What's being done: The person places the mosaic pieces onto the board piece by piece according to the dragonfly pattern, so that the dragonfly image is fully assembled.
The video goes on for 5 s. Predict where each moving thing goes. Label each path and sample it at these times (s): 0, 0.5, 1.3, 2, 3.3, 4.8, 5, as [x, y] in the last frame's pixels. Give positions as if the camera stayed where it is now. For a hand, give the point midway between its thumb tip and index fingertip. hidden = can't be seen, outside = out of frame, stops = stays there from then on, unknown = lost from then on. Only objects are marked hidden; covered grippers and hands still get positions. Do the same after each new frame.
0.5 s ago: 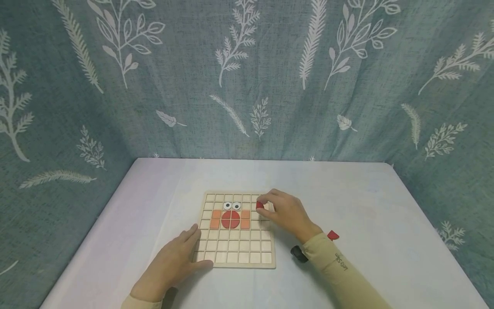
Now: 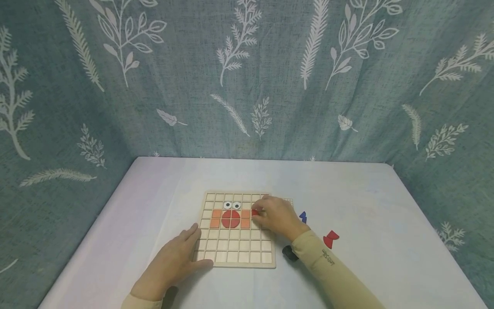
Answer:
red quarter-circle tile: [312, 240] [312, 240] [312, 240] [312, 240] [311, 240] [294, 224] [288, 219]
right hand: [247, 213] [245, 215] [248, 217] [297, 211] [304, 241] [287, 225] [280, 220]

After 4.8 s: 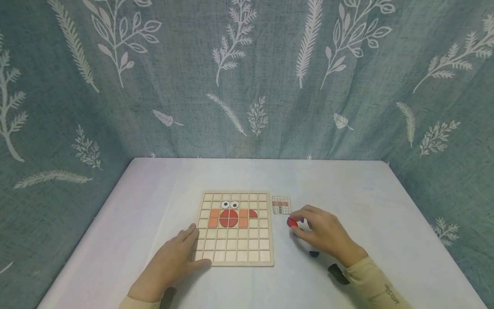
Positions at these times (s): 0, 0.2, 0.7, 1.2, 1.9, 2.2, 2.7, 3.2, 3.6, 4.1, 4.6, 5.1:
red quarter-circle tile: [292, 222] [286, 218] [266, 211] [254, 220] [253, 223] stops
red quarter-circle tile: [330, 232] [330, 232] [330, 232] [330, 232] [330, 232] [330, 232] [331, 233] [331, 234] [331, 234] [329, 234] [323, 227] [287, 208]
right hand: [285, 223] [278, 218] [260, 213] [247, 220] [246, 222] [250, 221] [301, 220] [325, 234] [323, 235] [322, 234] [315, 229] [281, 210]

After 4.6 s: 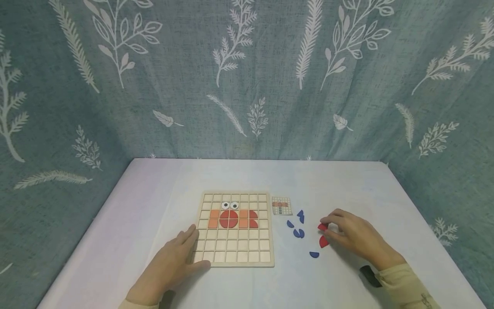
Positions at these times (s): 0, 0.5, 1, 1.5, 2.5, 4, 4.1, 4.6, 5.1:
red quarter-circle tile: [323, 227] [288, 208] [244, 209] [216, 208] [205, 214] stops
right hand: [315, 229] [282, 211] [238, 210] [210, 210] [199, 214] [199, 216] [198, 215] [197, 214] [205, 214]

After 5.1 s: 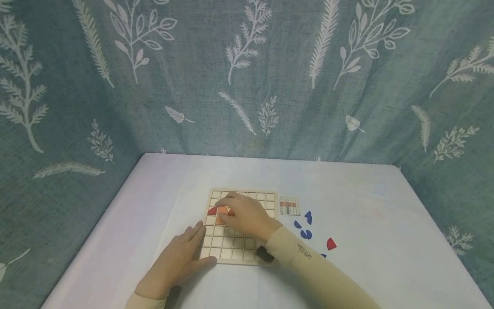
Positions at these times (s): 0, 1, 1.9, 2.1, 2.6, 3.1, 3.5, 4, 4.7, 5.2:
red quarter-circle tile: [331, 244] [331, 244] [332, 246] [333, 245] [332, 244] [325, 230] [311, 215] [286, 207] [246, 196] [217, 193]
right hand: [213, 211] [315, 226] [323, 245] [323, 245] [325, 246] [317, 232] [304, 218] [281, 210] [241, 199] [213, 195]

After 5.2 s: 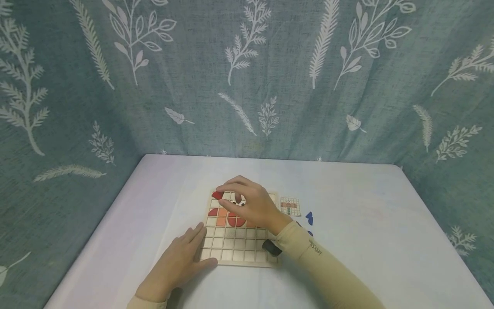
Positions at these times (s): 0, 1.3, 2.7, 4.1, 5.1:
red quarter-circle tile: [218, 195] [210, 223] stops
blue semicircle tile: [311, 221] [311, 221] [311, 221] [311, 221] [287, 210]
right hand: [213, 197] [205, 222] [247, 210] [304, 220] [279, 211]

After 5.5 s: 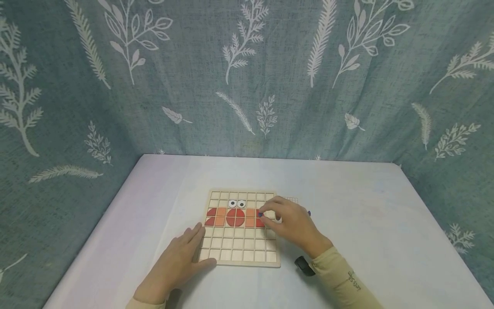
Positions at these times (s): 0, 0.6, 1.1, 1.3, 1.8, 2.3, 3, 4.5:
blue semicircle tile: [261, 215] [233, 227] [231, 231] [230, 232] [232, 232] [232, 232] hidden [231, 232]
right hand: [255, 215] [228, 227] [224, 231] [224, 232] [225, 233] [226, 233] [226, 234] [296, 216]

